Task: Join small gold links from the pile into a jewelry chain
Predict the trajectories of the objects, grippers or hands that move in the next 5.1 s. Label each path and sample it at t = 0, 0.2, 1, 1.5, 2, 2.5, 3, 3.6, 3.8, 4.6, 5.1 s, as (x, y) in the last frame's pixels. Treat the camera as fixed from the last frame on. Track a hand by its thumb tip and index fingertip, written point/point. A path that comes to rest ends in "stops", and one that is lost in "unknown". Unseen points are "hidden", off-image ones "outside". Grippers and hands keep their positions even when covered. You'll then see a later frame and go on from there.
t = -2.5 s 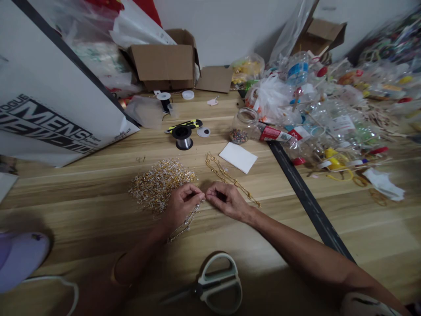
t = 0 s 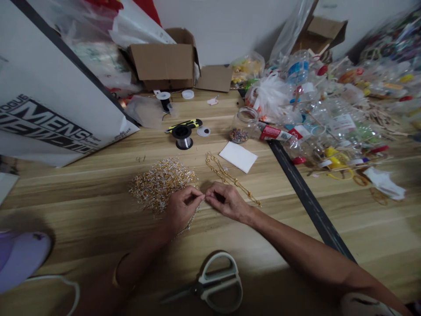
beaded gold and silver link chain: (189, 220) (190, 219) (189, 220) (190, 218) (190, 220) (190, 219) (189, 221) (188, 220) (187, 220) (180, 229) (179, 228)
right hand: (208, 199)/(209, 200) (208, 199)/(208, 200) (206, 199)/(207, 199) (208, 200)/(208, 201) (208, 200)/(208, 200) (208, 199)/(209, 202) (208, 200)/(208, 202) (207, 202)/(208, 203) (206, 205)/(207, 206) (207, 203)/(205, 206) (198, 197)/(201, 198)

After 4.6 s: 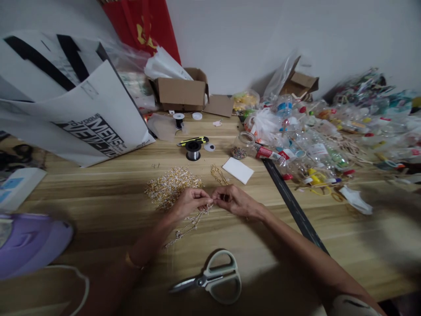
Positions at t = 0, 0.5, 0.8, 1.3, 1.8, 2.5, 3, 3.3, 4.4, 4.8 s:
left hand: (214, 201)/(211, 203) (210, 195)/(207, 198) (207, 193)/(203, 197) (207, 192)/(203, 196) (208, 193)/(204, 197) stops
right hand: (215, 202)/(214, 205) (210, 196)/(211, 199) (208, 193)/(207, 195) (209, 195)/(208, 196) (208, 195)/(208, 199) (210, 196)/(210, 199) (213, 195)/(211, 197) (211, 197)/(210, 198) (213, 194)/(210, 196) (214, 193)/(212, 198)

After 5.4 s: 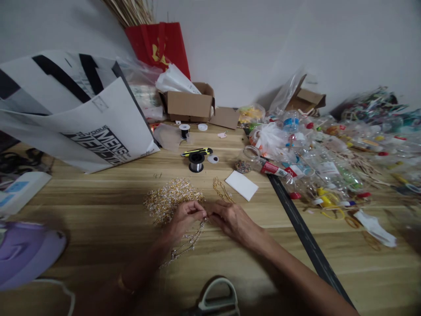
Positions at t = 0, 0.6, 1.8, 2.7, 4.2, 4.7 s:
right hand: (211, 216)/(208, 219) (211, 220)/(206, 217) (210, 218)/(211, 214) (214, 210)/(211, 212) (211, 207)/(215, 209) (207, 218)/(209, 216)

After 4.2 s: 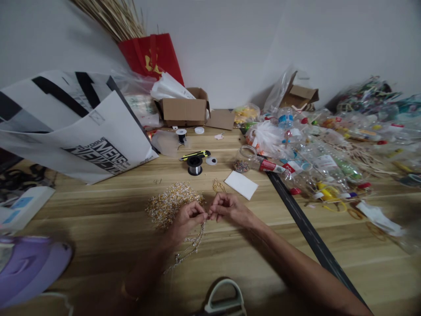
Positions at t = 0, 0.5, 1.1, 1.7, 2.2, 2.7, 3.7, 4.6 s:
left hand: (210, 216)/(203, 216) (210, 216)/(205, 216) (211, 213)/(206, 215) (213, 213)/(207, 217) (216, 223)/(209, 216) (214, 221)/(211, 220) stops
right hand: (210, 208)/(215, 210) (207, 219)/(209, 218) (207, 218)/(210, 219) (207, 219)/(210, 220) (210, 216)/(212, 218) (211, 217)/(213, 219) (212, 220)/(212, 223) (214, 217)/(214, 221)

